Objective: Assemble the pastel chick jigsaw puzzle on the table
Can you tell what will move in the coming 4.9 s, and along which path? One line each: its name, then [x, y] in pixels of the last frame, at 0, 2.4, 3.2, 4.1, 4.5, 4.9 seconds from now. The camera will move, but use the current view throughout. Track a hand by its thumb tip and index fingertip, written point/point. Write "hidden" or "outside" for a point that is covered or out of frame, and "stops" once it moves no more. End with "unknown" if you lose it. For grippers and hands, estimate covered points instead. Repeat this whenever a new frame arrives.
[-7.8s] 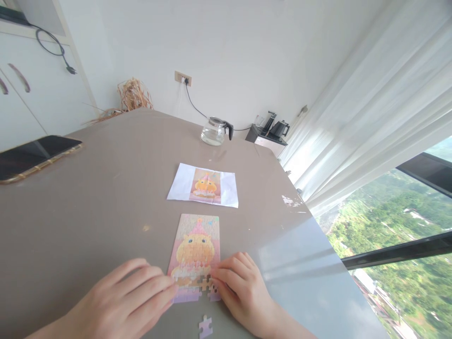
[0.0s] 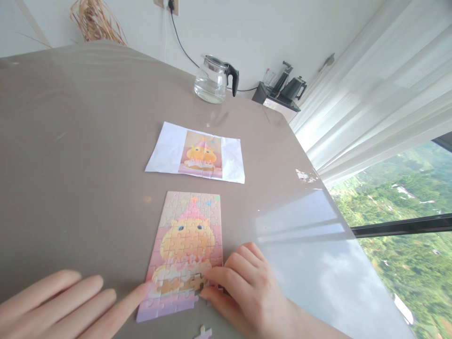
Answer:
pink-lilac corner puzzle piece: hidden [213, 300] [213, 301] [214, 294] [215, 291] [216, 291]
right hand: [206, 289]/[208, 280] [210, 324]/[212, 283] outside/[217, 302] [231, 317]/[228, 316] [230, 320]/[225, 315] [220, 320]/[221, 303]

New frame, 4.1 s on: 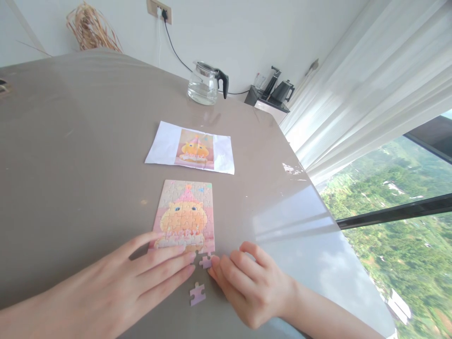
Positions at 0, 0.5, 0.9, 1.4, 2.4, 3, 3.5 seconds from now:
lilac edge puzzle piece: [197, 294] [197, 294] [197, 294] [196, 291] [195, 270] [198, 260] [196, 260]
right hand: [220, 275]/[218, 278] [219, 277]/[216, 278] [211, 277]/[213, 267] [197, 297]/[202, 287] [198, 274]/[202, 269] [201, 262]/[202, 259] [194, 281]/[207, 271]

